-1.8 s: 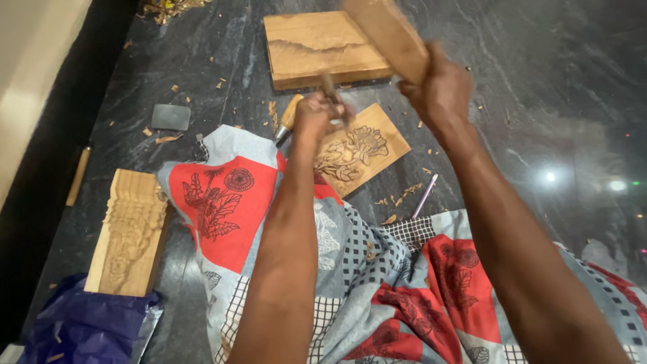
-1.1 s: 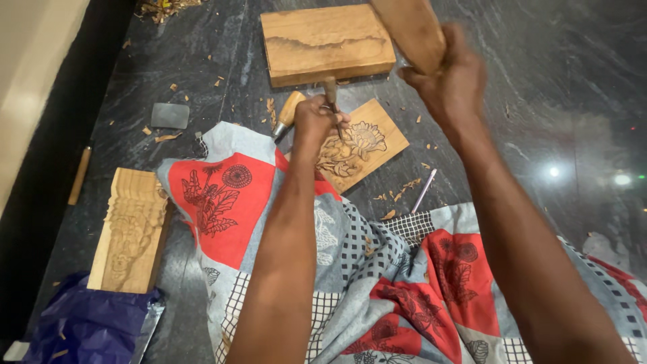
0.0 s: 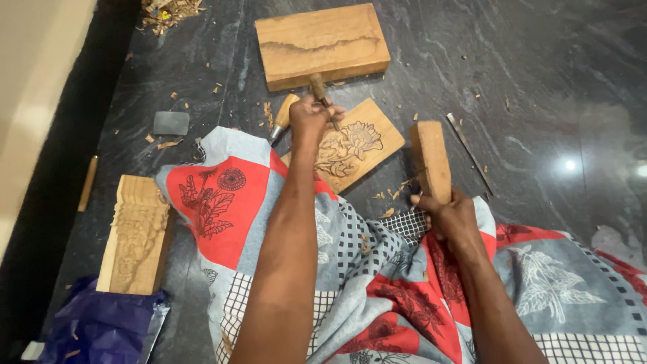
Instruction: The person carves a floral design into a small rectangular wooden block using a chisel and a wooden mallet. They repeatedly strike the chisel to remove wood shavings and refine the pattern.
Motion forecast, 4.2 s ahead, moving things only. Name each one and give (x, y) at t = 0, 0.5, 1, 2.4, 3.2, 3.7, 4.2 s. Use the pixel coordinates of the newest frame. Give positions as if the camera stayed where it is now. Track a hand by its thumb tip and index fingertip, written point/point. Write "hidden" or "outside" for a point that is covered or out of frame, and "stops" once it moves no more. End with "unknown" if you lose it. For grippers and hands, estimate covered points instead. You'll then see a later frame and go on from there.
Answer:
wooden mallet: (433, 165) (424, 175) (424, 176) (431, 139) (431, 140) (400, 132) (431, 134)
chisel with dark wooden handle: (325, 100) (328, 99) (334, 110) (328, 113) (337, 117) (353, 124) (317, 102)
left hand: (332, 108)/(329, 100) (340, 114)/(337, 109) (342, 122)/(344, 118) (335, 118)/(336, 115) (345, 123)/(346, 115) (354, 131)/(357, 125) (333, 113)/(333, 117)
right hand: (415, 198)/(423, 196) (409, 199)/(415, 200) (409, 200)/(414, 197) (415, 180)/(447, 169) (415, 182)/(450, 164) (406, 173)/(437, 153) (411, 176)/(443, 172)

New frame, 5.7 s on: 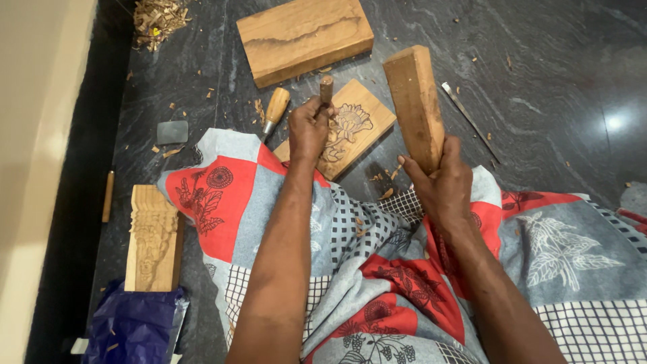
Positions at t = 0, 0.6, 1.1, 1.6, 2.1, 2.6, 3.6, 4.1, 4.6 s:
wooden mallet: (417, 111) (421, 106) (438, 64) (380, 83) (441, 96) (431, 96) (419, 87) (405, 62) (380, 82)
right hand: (403, 159)/(436, 145) (406, 157)/(440, 144) (398, 119)/(429, 100) (405, 128)/(421, 102) (434, 149)/(458, 130) (430, 148)/(452, 131) (418, 139)/(442, 124) (397, 117)/(425, 97) (401, 131)/(417, 106)

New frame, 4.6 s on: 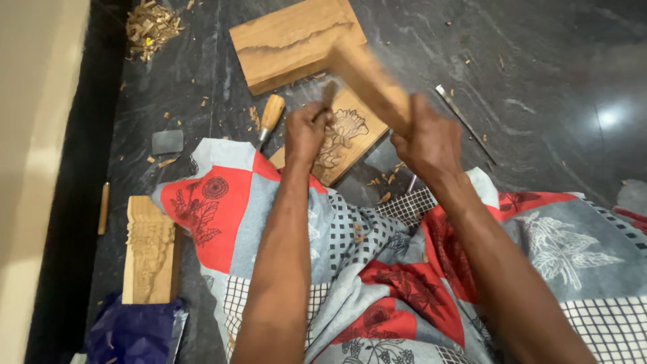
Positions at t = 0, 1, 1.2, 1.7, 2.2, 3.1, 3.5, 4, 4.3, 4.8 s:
wooden mallet: (374, 85) (362, 94) (403, 92) (415, 120) (416, 120) (417, 139) stops
chisel with dark wooden handle: (328, 103) (330, 108) (307, 100) (286, 118) (307, 109) (293, 123) (303, 115) (317, 106) (297, 114) (294, 116)
left hand: (326, 109)/(331, 108) (329, 118)/(332, 115) (315, 108)/(315, 105) (302, 117)/(297, 119) (313, 118)/(306, 118) (286, 113)/(280, 110) (313, 108)/(301, 105) (324, 101)/(322, 101) (304, 107)/(298, 108) (301, 107)/(301, 110)
right hand: (397, 134)/(412, 108) (393, 135)/(408, 112) (405, 148)/(428, 124) (419, 168)/(438, 147) (421, 169)/(440, 151) (415, 182)/(432, 165) (415, 182)/(428, 167) stops

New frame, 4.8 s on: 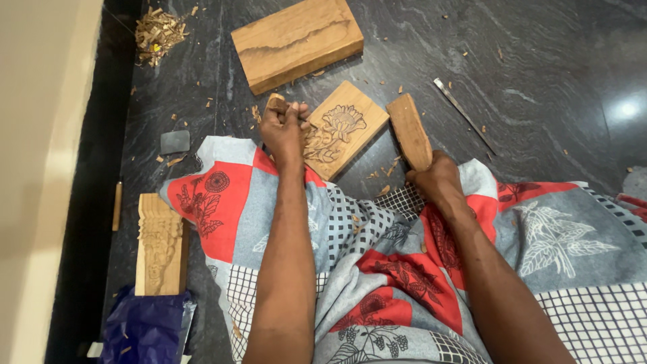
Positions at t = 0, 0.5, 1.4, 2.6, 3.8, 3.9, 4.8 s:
wooden mallet: (410, 133) (410, 132) (339, 48) (329, 89) (408, 150) stops
chisel with dark wooden handle: (288, 113) (290, 114) (303, 115) (309, 111) (261, 92) (266, 88) (287, 87)
left hand: (295, 104)/(295, 107) (299, 104)/(298, 107) (308, 108)/(306, 106) (316, 112)/(314, 105) (263, 78)/(264, 79) (271, 79)/(270, 79) (283, 78)/(283, 76)
right hand: (410, 175)/(422, 162) (410, 175)/(422, 160) (369, 110)/(385, 76) (372, 112)/(378, 97) (396, 185)/(401, 184) stops

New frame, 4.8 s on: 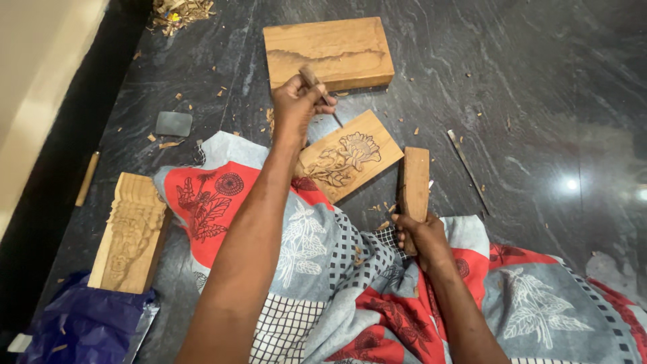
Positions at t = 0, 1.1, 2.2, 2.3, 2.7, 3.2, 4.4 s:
wooden mallet: (416, 190) (418, 192) (452, 143) (442, 126) (368, 42) (356, 24) (388, 25)
chisel with dark wooden handle: (321, 95) (326, 107) (330, 107) (331, 108) stops
left hand: (321, 86)/(321, 83) (329, 106)/(330, 100) (334, 121)/(336, 111) stops
right hand: (396, 218)/(400, 216) (398, 218)/(402, 218) (419, 190)/(430, 186) (420, 178)/(436, 165) (388, 80)/(400, 41) (374, 67)/(377, 25) (392, 60)/(409, 6)

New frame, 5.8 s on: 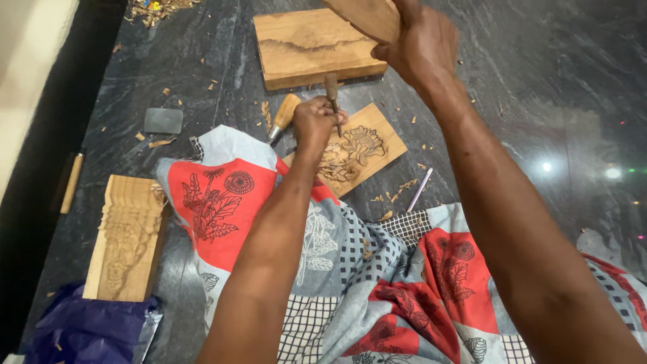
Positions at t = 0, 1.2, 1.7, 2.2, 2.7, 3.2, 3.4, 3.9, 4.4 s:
wooden mallet: (366, 16) (343, 30) (342, 18) (332, 40) (361, 40) (382, 42) (380, 40) (337, 60) (432, 74)
chisel with dark wooden handle: (335, 103) (327, 105) (334, 104) (335, 105) (348, 102) (328, 92) (333, 103) (333, 105) (325, 95)
left hand: (340, 115)/(339, 105) (335, 115)/(334, 107) (340, 117)/(338, 107) (342, 118)/(341, 108) (350, 114)/(353, 107) (334, 102)/(332, 93) (340, 117)/(338, 109) (340, 119)/(339, 111) (336, 103)/(329, 95)
right hand: (378, 53)/outside (370, 74)/(375, 27) (375, 59)/(375, 9) (373, 62)/(364, 33) (394, 75)/(393, 39) (393, 89)/(410, 47) (394, 89)/(410, 43) (378, 70)/(364, 40) (421, 123)/(438, 91)

